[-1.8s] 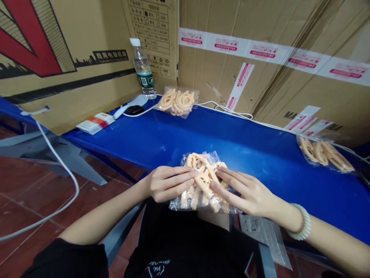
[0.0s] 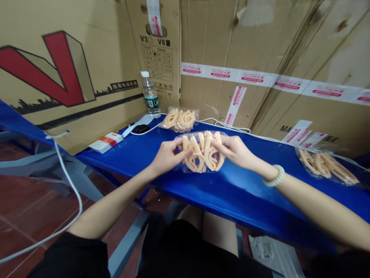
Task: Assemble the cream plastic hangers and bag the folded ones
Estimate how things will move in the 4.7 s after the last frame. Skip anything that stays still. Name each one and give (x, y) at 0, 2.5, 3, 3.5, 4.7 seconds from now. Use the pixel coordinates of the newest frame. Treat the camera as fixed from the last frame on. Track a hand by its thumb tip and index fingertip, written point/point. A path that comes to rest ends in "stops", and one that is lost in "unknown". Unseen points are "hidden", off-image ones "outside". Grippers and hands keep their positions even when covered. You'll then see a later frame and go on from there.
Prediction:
clear bag of folded cream hangers: (202, 152) (184, 113) stops
clear plastic bag: (325, 166) (325, 166) (325, 166) (313, 164) (229, 165)
left hand: (193, 150)/(191, 150) (224, 153)/(235, 149) (295, 177)/(297, 170) (329, 192)/(325, 178) (212, 170)/(224, 155)

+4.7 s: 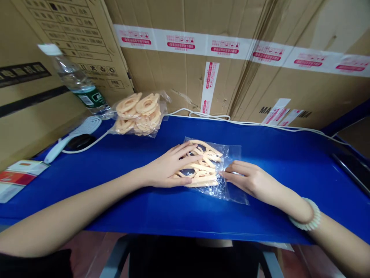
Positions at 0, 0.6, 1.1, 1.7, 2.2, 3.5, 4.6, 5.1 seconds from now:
clear plastic bag: (211, 168) (212, 169) (212, 168) (218, 171) (220, 174) (218, 181) (222, 172) (212, 156)
folded cream plastic hanger: (199, 177) (201, 174) (200, 170) (210, 164) (247, 126) (225, 136) stops
folded cream plastic hanger: (203, 152) (203, 151) (204, 150) (205, 150) (207, 152) (210, 159) (222, 149) (251, 130)
cream plastic hanger body: hidden hidden hidden hidden (205, 166) (212, 172) (222, 161) (253, 143)
left hand: (191, 179)/(203, 157) (196, 185)/(204, 156) (199, 186)/(205, 156) (197, 181)/(202, 153) (194, 181)/(204, 158) (199, 191)/(211, 164) (192, 170)/(204, 148) (187, 155)/(192, 137)
right hand: (230, 179)/(219, 176) (220, 185)/(207, 165) (217, 182)/(205, 167) (237, 168)/(222, 158) (266, 135)/(260, 128) (216, 184)/(215, 157) (245, 157)/(240, 152) (274, 144)/(271, 137)

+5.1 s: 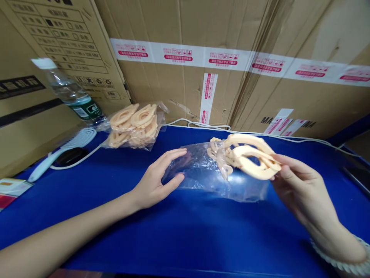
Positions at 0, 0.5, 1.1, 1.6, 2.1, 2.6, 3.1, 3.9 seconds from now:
clear plastic bag: (211, 170) (184, 140) (146, 112) (135, 112) stops
folded cream plastic hanger: (221, 152) (221, 152) (221, 152) (223, 154) (217, 134) (222, 133) stops
folded cream plastic hanger: (251, 147) (311, 114) (225, 149) (220, 162) (214, 143) (217, 153) (219, 151) hidden
cream plastic hanger body: (254, 162) (335, 123) (218, 154) (211, 154) (209, 135) (203, 136) (206, 124) (218, 157)
left hand: (182, 173)/(188, 153) (157, 146)/(159, 118) (137, 136)/(138, 107) (193, 170)/(212, 160) (213, 146)/(214, 132) (211, 127)/(208, 122) (201, 117)/(199, 101) (215, 152)/(212, 149)
right hand: (280, 166)/(275, 155) (313, 140)/(327, 139) (245, 155)/(244, 148) (230, 171)/(230, 149) (226, 146)/(221, 133) (219, 163)/(211, 153) (219, 160)/(212, 149) (229, 172)/(224, 172)

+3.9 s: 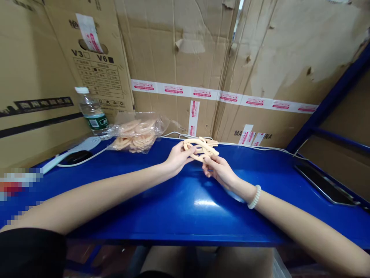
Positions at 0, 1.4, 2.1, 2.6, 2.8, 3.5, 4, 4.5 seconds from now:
cream plastic hanger body: (198, 150) (188, 174) (185, 184) (181, 170) (181, 167) (186, 169) (190, 171) (190, 167)
small cream hanger clip: hidden (211, 149) (208, 164) (222, 146) (218, 156) (213, 145) stops
curved cream hanger arm: hidden hidden hidden (189, 167) (189, 167) (195, 163) (201, 162) (219, 166)
left hand: (196, 147)/(194, 145) (198, 165)/(194, 168) (197, 172)/(194, 181) (196, 159)/(196, 166) (191, 152)/(194, 154) (188, 148)/(194, 151) (197, 159)/(199, 166) (198, 160)/(195, 172)
right hand: (204, 158)/(203, 162) (204, 165)/(204, 166) (206, 174)/(202, 176) (221, 156)/(217, 159) (221, 162)/(219, 158) (201, 180)/(192, 179) (203, 178)/(198, 181) (208, 172)/(207, 182)

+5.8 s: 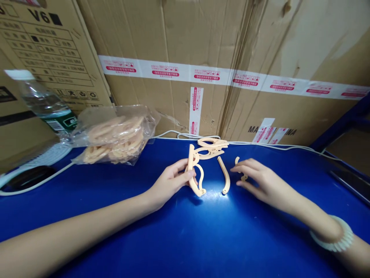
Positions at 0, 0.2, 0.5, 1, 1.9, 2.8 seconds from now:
cream plastic hanger body: (194, 173) (193, 173) (193, 172) (198, 182) (198, 179) (202, 197)
small cream hanger clip: hidden hidden hidden (206, 168) (207, 191) (233, 215)
cream hanger hook: (201, 176) (200, 176) (200, 176) (207, 183) (201, 209) (191, 220)
left hand: (199, 171)/(199, 165) (198, 171)/(199, 164) (198, 171)/(198, 166) (205, 184)/(208, 171) (198, 178)/(203, 176) (203, 194)/(197, 198)
right hand: (237, 182)/(230, 176) (231, 194)/(225, 194) (234, 190)/(231, 195) (221, 215)/(201, 201) (226, 195)/(215, 181) (214, 196)/(222, 219)

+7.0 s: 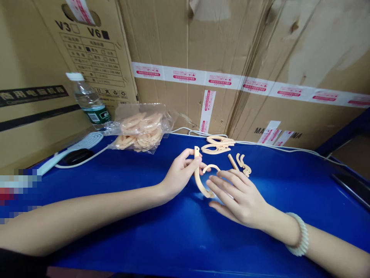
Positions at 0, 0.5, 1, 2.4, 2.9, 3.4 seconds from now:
cream plastic hanger body: (199, 175) (201, 173) (198, 182) (198, 170) (197, 169) (196, 161)
cream hanger hook: (212, 170) (227, 170) (227, 177) (222, 168) stops
left hand: (207, 157)/(201, 158) (197, 159)/(190, 148) (211, 191)/(205, 193) (202, 183)/(207, 185) (203, 182)/(207, 185) (201, 175)/(205, 178)
right hand: (213, 200)/(207, 188) (219, 186)/(212, 181) (216, 193)/(212, 189) unknown

